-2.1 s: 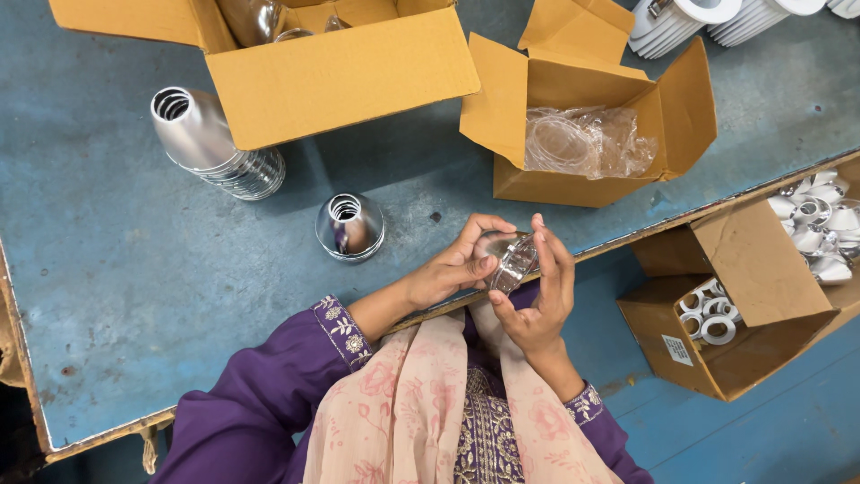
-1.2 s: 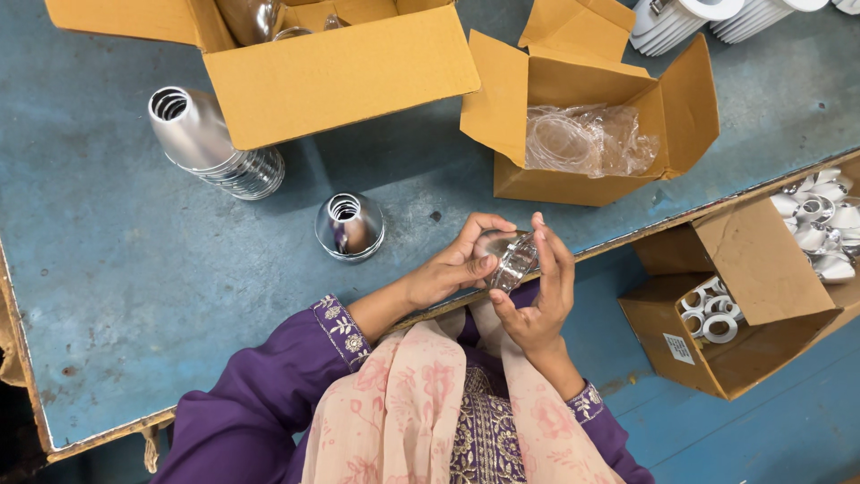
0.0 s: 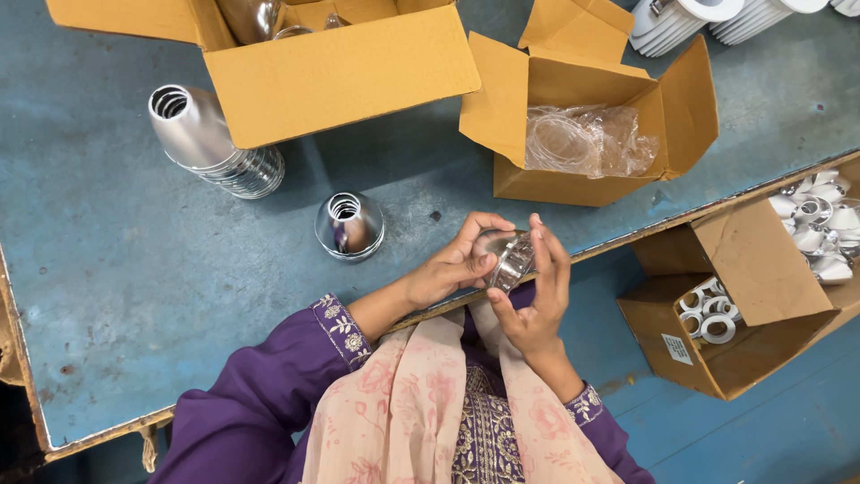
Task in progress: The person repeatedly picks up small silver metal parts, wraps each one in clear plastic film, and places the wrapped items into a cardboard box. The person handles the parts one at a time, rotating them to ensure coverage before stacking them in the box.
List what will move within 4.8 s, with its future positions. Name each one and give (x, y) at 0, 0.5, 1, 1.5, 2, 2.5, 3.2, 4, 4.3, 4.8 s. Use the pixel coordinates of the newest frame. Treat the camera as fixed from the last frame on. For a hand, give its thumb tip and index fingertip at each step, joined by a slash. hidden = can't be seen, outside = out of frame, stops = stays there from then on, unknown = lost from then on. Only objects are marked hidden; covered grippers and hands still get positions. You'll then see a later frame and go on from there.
silver reflector cup with clear lens: (504, 257) (497, 242) (504, 244) (504, 260) (523, 265) (526, 266) (530, 269) (510, 266) (523, 266) (528, 275)
left hand: (492, 255)/(507, 226) (475, 229)/(492, 214) (475, 221)/(497, 212) (505, 292)/(517, 221) (510, 301)/(534, 232) (510, 303)/(537, 248) (512, 306)/(538, 249) (506, 294)/(538, 267) (514, 286)/(519, 232) (513, 299)/(531, 245)
right hand: (487, 290)/(538, 231) (483, 265)/(512, 215) (487, 268)/(512, 220) (500, 291)/(518, 233) (503, 298)/(542, 235) (505, 296)/(547, 237) (505, 299)/(547, 240) (506, 269)/(531, 242) (532, 273)/(555, 251) (528, 287)/(538, 275)

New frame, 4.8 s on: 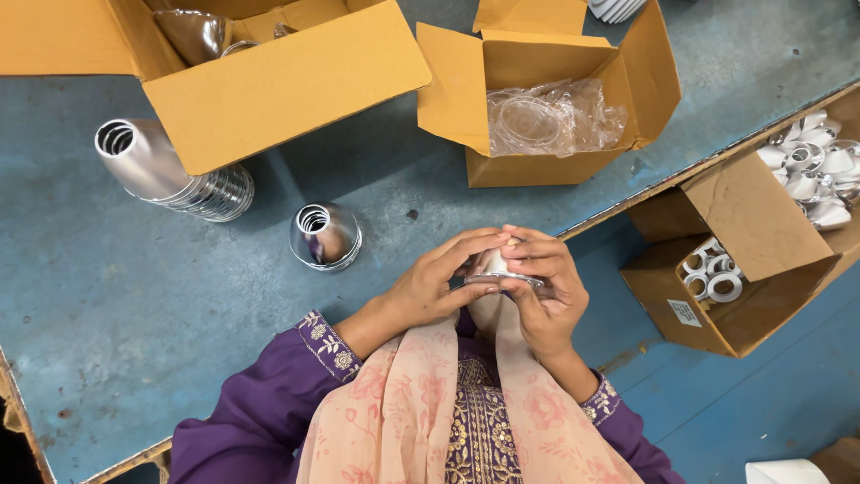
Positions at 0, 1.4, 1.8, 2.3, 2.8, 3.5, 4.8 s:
silver reflector cup with clear lens: (503, 268) (396, 184) (169, 32) hidden hidden hidden hidden
silver reflector cup: (322, 235) (322, 235) (322, 235) (319, 227) (406, 189) (436, 202) (441, 227)
left hand: (492, 293)/(502, 236) (391, 221)/(381, 181) (207, 21)/outside (335, 261)/(331, 194) (372, 171)/(406, 175) (408, 179)/(436, 187) (401, 190)/(459, 198)
right hand: (501, 281)/(512, 266) (543, 262)/(531, 225) (533, 274)/(529, 255) (497, 287)/(494, 269) (505, 278)/(503, 261) (498, 132)/(537, 109) (511, 283)/(534, 233)

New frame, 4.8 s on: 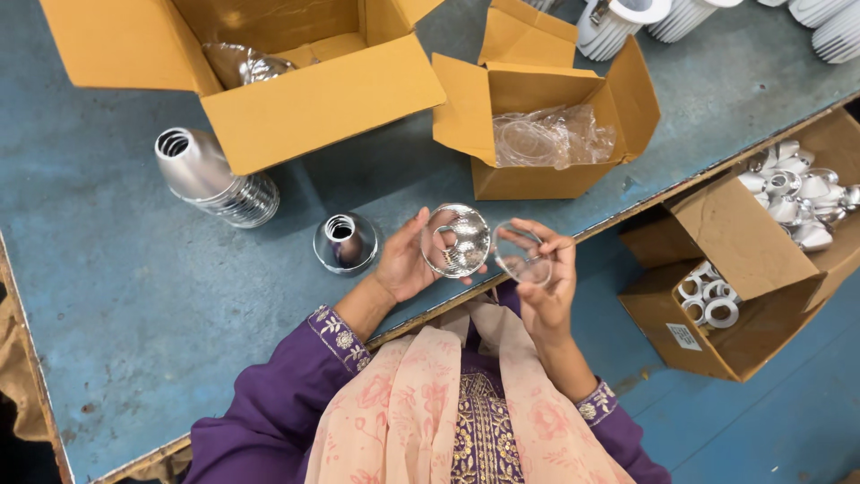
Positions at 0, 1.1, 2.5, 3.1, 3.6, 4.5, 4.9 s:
silver reflector cup: (456, 241) (466, 244) (464, 247) (470, 248) (473, 254) (483, 257) (477, 262)
clear round plastic lens: (521, 253) (478, 248) (480, 248) (478, 245) (478, 242) (486, 242) (481, 250)
left hand: (420, 204)/(472, 213) (455, 231)/(480, 218) (456, 233)/(476, 225) (467, 243)/(477, 219) (479, 260)/(473, 230) (490, 294)/(474, 229) (485, 287)/(482, 239)
right hand: (523, 285)/(541, 241) (471, 280)/(485, 229) (466, 274)/(478, 236) (481, 262)/(482, 237) (504, 256)/(495, 239) (522, 249)/(487, 242) (518, 256)/(484, 239)

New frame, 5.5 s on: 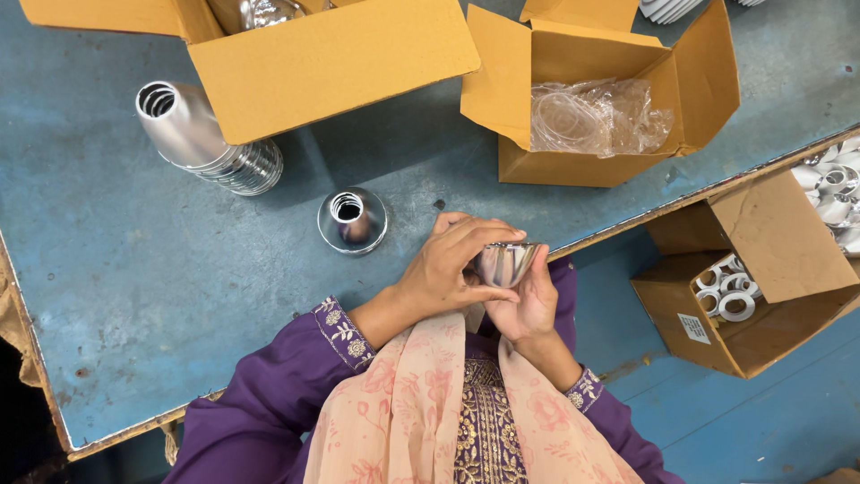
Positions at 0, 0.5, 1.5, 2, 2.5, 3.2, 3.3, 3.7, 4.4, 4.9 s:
silver reflector cup: (505, 262) (503, 247) (493, 233) (511, 228) outside hidden hidden hidden hidden hidden
silver reflector cup: (352, 219) (352, 219) (352, 219) (352, 219) (352, 219) (353, 220) (354, 224) (399, 181) (451, 184) (456, 207)
clear round plastic lens: (509, 246) (508, 237) (496, 225) (512, 228) outside hidden hidden hidden hidden hidden
clear round plastic lens: hidden hidden hidden hidden hidden hidden hidden hidden (598, 82) (526, 252)
left hand: (514, 300)/(513, 236) (509, 274)/(506, 227) (491, 245)/(490, 211) (506, 279)/(501, 230) outside (361, 266)/(366, 195) (361, 258)/(361, 190) (420, 229)/(394, 150) (418, 199)/(445, 149) (404, 194)/(467, 184)
right hand: (547, 246)/(498, 229) (513, 242)/(521, 231) (508, 241)/(515, 228) (553, 243)/(549, 202) (521, 236)/(525, 219) (575, 201)/(572, 200) (609, 153)/(609, 145) (551, 127)/(576, 83) (581, 121)/(608, 56) (513, 292)/(567, 183)

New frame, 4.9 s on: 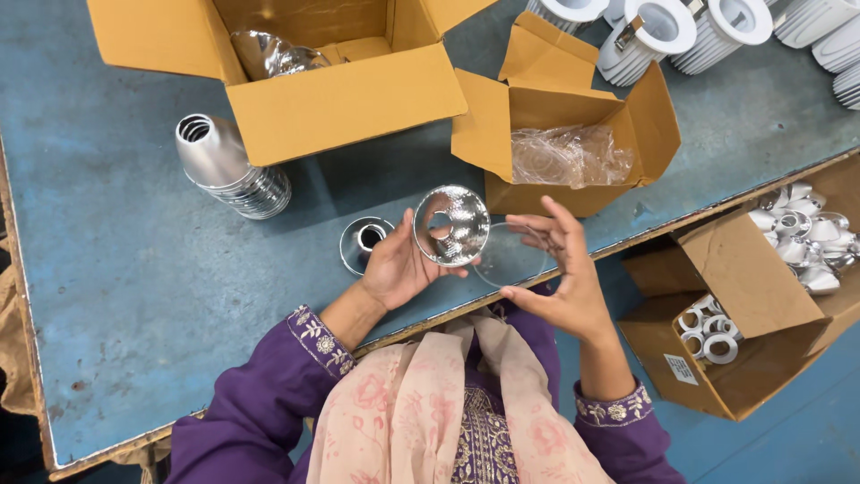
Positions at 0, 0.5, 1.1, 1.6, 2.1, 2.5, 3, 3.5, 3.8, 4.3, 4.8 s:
silver reflector cup: (450, 226) (484, 255) (487, 261) (487, 262) (485, 261) (495, 262) (491, 264) (490, 265) (489, 265) (497, 268) (510, 285)
clear round plastic lens: (511, 255) (520, 261) (499, 264) (498, 264) (497, 264) (509, 262) (505, 265) (503, 266) (501, 266) (505, 270) (512, 290)
left hand: (407, 207)/(461, 203) (469, 264)/(479, 219) (484, 271)/(495, 232) (485, 271)/(495, 232) (485, 270)/(493, 232) (488, 277)/(496, 230) (487, 269)/(495, 234) (486, 268)/(496, 236) (486, 268)/(495, 235) (489, 276)/(497, 234) (497, 305)/(506, 258)
right hand: (500, 292)/(543, 198) (500, 296)/(535, 225) (481, 300)/(516, 232) (479, 300)/(513, 233) (478, 297)/(510, 233) (495, 295)/(521, 230) (489, 302)/(517, 235) (486, 304)/(516, 236) (483, 302)/(513, 236) (484, 294)/(513, 240) (509, 287)/(524, 264)

